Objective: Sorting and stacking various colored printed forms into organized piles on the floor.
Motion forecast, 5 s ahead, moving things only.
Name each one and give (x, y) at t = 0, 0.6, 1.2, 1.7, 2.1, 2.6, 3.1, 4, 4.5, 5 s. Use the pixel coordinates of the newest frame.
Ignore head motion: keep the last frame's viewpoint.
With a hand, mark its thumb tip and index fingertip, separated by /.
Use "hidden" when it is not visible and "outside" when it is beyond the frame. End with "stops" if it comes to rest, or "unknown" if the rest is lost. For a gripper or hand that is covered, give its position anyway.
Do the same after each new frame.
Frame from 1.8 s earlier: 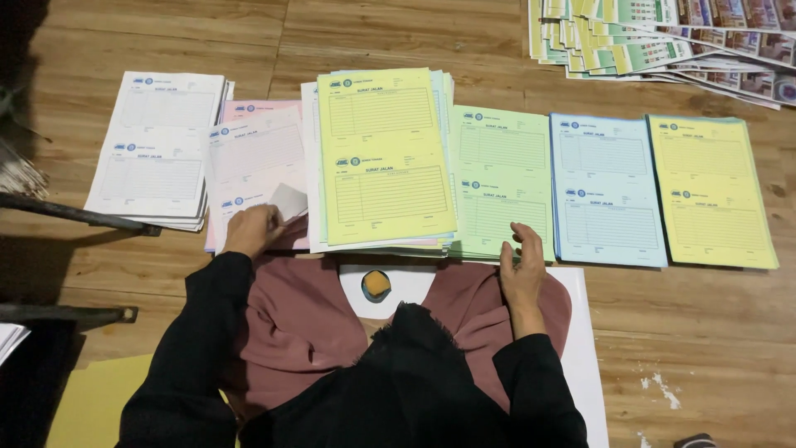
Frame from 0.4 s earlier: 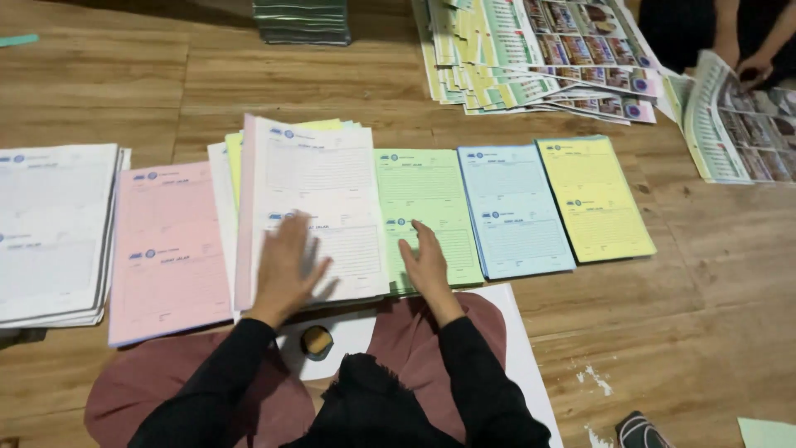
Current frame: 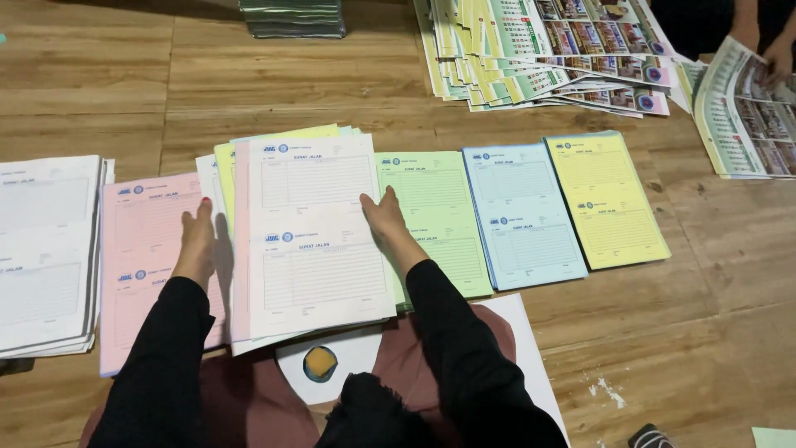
thick stack of collated forms: (302, 239) (305, 248) (326, 248) (313, 236) (317, 233) (309, 242) (307, 234) stops
white and pink form pair: (311, 236) (308, 245) (330, 249) (314, 239) (315, 232) (308, 240) (307, 233) stops
left hand: (213, 199)/(193, 214) (218, 239)/(198, 250) (232, 208)/(226, 218) (255, 178)/(223, 180) (356, 334)/(354, 253) (258, 308)/(239, 303) (329, 397)/(321, 384) (335, 403)/(329, 394) (322, 395)/(323, 358) (321, 400)/(318, 363)
right hand: (361, 197)/(387, 192) (378, 241)/(404, 232) (386, 209)/(408, 204) (348, 158)/(378, 153) (300, 150)/(313, 145) (387, 288)/(387, 271) (343, 398)/(337, 386) (425, 356)/(423, 352) (619, 257)/(621, 238) (635, 252)/(636, 250)

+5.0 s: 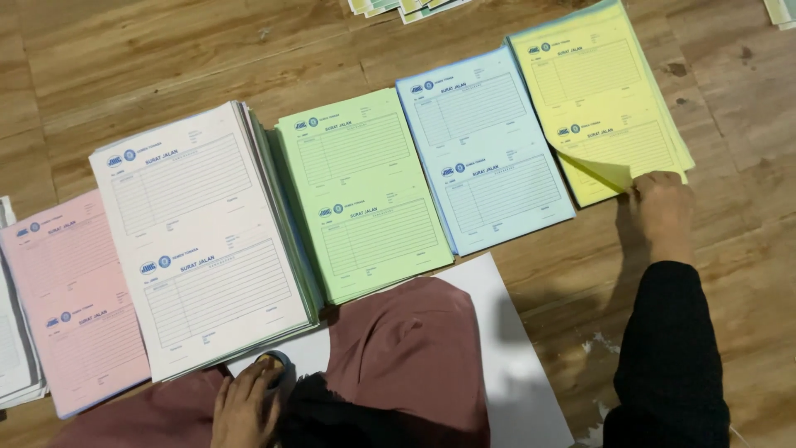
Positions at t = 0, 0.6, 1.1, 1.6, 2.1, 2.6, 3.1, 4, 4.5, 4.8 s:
yellow form sheet: (601, 106) (592, 138) (465, 151) (465, 152) (495, 176) (390, 152) (392, 195) (419, 188) (418, 197) (418, 188)
white form sheet: (12, 311) (12, 311) (12, 311) (12, 311) (12, 311) (12, 311) (12, 311) outside (93, 301) (95, 316)
green form sheet: hidden hidden (371, 198) (371, 198) (371, 198) (371, 198) (383, 214) (404, 242) (401, 238) (407, 226)
blue form sheet: (485, 151) (485, 151) (485, 151) (485, 151) (430, 181) hidden hidden hidden hidden hidden
left hand: (278, 401)/(269, 365) (280, 398)/(274, 372) (282, 399)/(276, 378) (282, 402)/(275, 377) (278, 404)/(275, 378) (274, 407)/(270, 383) (66, 361)/(42, 343) outside (182, 350)/(187, 321) (168, 350)/(173, 348)
right hand: (638, 190)/(639, 187) (688, 135)/(703, 95) (477, 221)/(456, 212) (478, 207)/(477, 212) (494, 266)/(494, 258) (370, 217)/(333, 214) (365, 297)/(371, 285) (400, 266)/(398, 258) (403, 269)/(403, 261) (407, 260)/(424, 258)

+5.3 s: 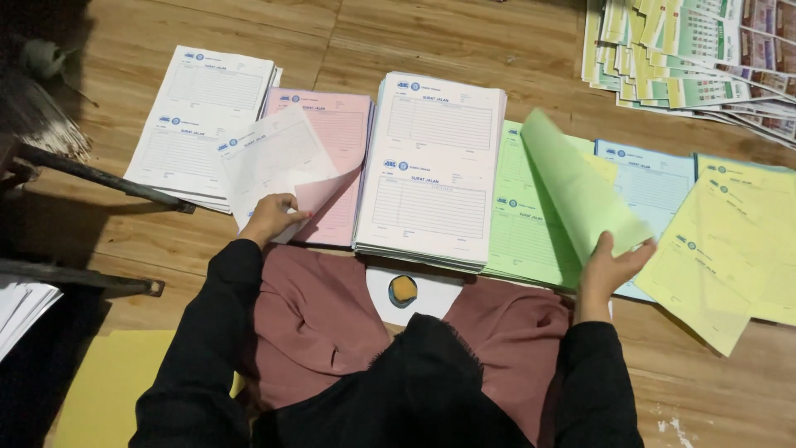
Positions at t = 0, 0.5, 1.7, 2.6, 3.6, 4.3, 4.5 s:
yellow form sheet: (595, 180) (441, 159) hidden hidden hidden hidden hidden
yellow form sheet: (709, 261) (709, 261) (726, 243) (714, 214) (696, 215) (693, 225) (698, 216)
white form sheet: (276, 168) (266, 120) (442, 149) (431, 155) stops
pink form sheet: (330, 180) (283, 109) (397, 124) (369, 139) stops
green form sheet: (575, 193) (471, 106) hidden hidden hidden hidden hidden
blue form sheet: (647, 199) (647, 199) (647, 199) (647, 199) (647, 199) (630, 203) (638, 232)
left hand: (308, 217)/(298, 214) (258, 145)/(225, 101) (456, 236)/(487, 224) (458, 233)/(480, 221) stops
right hand: (604, 228)/(656, 235) (389, 196)/(377, 183) (687, 296)/(690, 290) (634, 267)/(633, 251) (627, 287)/(639, 260) (639, 285)/(638, 280) (663, 267)/(664, 261)

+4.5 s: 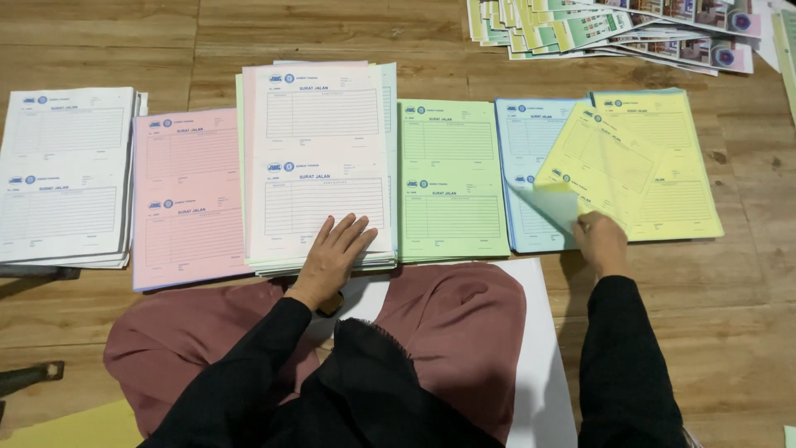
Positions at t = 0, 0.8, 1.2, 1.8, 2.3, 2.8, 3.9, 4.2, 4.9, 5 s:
yellow form sheet: (597, 172) (457, 173) (461, 184) (481, 160) (469, 154) (482, 163) (309, 154) (297, 177) (336, 242) hidden
white form sheet: (65, 174) (65, 174) (65, 174) (65, 174) (34, 187) (99, 182) (157, 217) (157, 215) (310, 107) (329, 147)
pink form sheet: (189, 199) (189, 199) (189, 199) (189, 199) (189, 199) (189, 199) (225, 199) (213, 221) (216, 128) (237, 153)
green form sheet: (453, 180) (453, 180) (426, 249) (485, 219) (476, 201) (474, 193) (397, 90) (339, 135) hidden hidden
blue form sheet: (545, 199) (406, 126) (410, 132) (472, 183) hidden hidden (350, 108) hidden hidden hidden
left hand: (360, 245)/(378, 228) (361, 250)/(378, 233) (336, 259)/(342, 224) (115, 247)/(103, 214) (63, 256)/(70, 250) (171, 223)/(174, 230) (221, 258)/(219, 257) (186, 248)/(186, 235) (348, 204)/(371, 184) (356, 230)/(377, 210)
right hand: (579, 226)/(579, 221) (436, 245)/(438, 247) (444, 258)/(442, 255) (488, 237)/(504, 239) (497, 230)/(497, 233) (497, 235)/(534, 234) (275, 205)/(251, 201) (283, 262)/(268, 248) (428, 258)/(429, 238) (441, 249)/(440, 231)

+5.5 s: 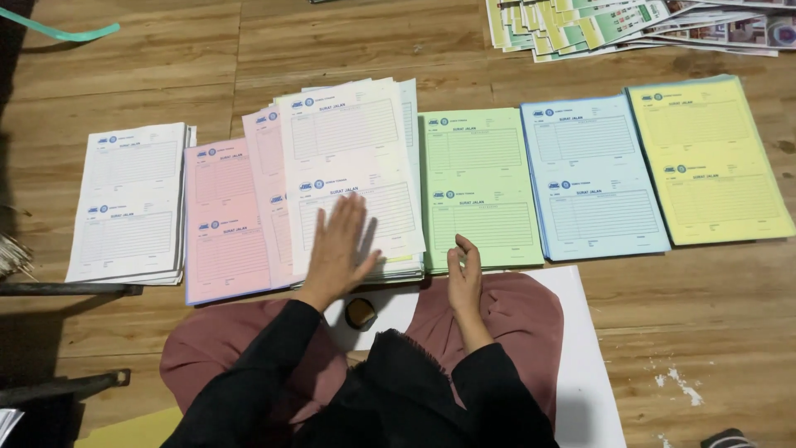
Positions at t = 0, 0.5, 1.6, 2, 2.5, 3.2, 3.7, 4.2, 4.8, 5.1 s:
thick stack of collated forms: (352, 187) (352, 196) (350, 199) (346, 202) (358, 184) (349, 174) (349, 203) (344, 186) stops
white form sheet: (352, 178) (354, 188) (347, 196) (346, 200) (358, 184) (346, 172) (346, 200) (343, 183) stops
pink form sheet: (267, 193) (277, 207) hidden hidden hidden hidden hidden hidden hidden hidden
left hand: (379, 248)/(364, 199) (252, 151)/(246, 167) (290, 239)/(284, 244) (265, 190)/(260, 200) (303, 135)/(282, 140) (387, 278)/(376, 193) (309, 267)/(290, 260) (359, 344)/(353, 305) (361, 344)/(353, 321) (370, 337)/(360, 334)
right hand: (453, 250)/(458, 236) (418, 153)/(442, 142) (392, 263)/(429, 243) (405, 199)/(435, 185) (391, 135)/(424, 126) (335, 90)/(347, 59) (414, 253)/(429, 237) (369, 338)/(368, 306) (378, 339)/(379, 325) (507, 279)/(509, 279)

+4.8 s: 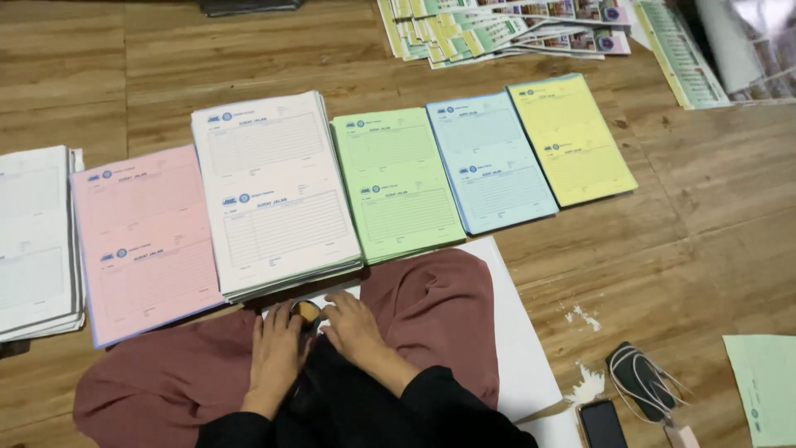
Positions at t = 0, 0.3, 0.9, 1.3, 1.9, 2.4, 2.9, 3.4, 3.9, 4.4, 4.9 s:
yellow form sheet: (572, 141) (572, 141) (572, 123) (571, 130) (516, 138) (494, 133) (407, 156) (407, 179) (417, 183) (409, 186) (411, 178)
white form sheet: (34, 239) (34, 239) (34, 239) (34, 239) (34, 239) (34, 239) (34, 239) (34, 239) (44, 221) (25, 250) (136, 246)
green form sheet: (398, 184) (398, 184) (398, 184) (398, 184) (398, 184) (398, 184) (398, 184) (407, 212) (414, 236) (413, 232) (412, 221)
blue form sheet: (491, 162) (491, 162) (491, 162) (491, 162) (491, 162) (468, 170) (389, 98) (453, 167) (433, 193) (414, 217) (423, 198)
left hand: (309, 339)/(297, 317) (318, 327)/(307, 327) (306, 325)/(301, 309) (309, 327)/(304, 322) (313, 322)/(308, 318) (314, 324)/(309, 319) (303, 336)/(286, 335) (58, 310)/(43, 279) (54, 291)/(59, 292) (90, 264)/(85, 267) (207, 300)/(206, 287)
right hand: (326, 328)/(326, 314) (437, 249)/(439, 249) (586, 187)/(581, 164) (595, 188)/(596, 188) (500, 202)/(498, 193) (534, 182)/(523, 171) (395, 211)/(395, 211) (403, 259)/(398, 248) (411, 259)/(417, 249) (406, 240)/(421, 236) (423, 224)/(435, 225)

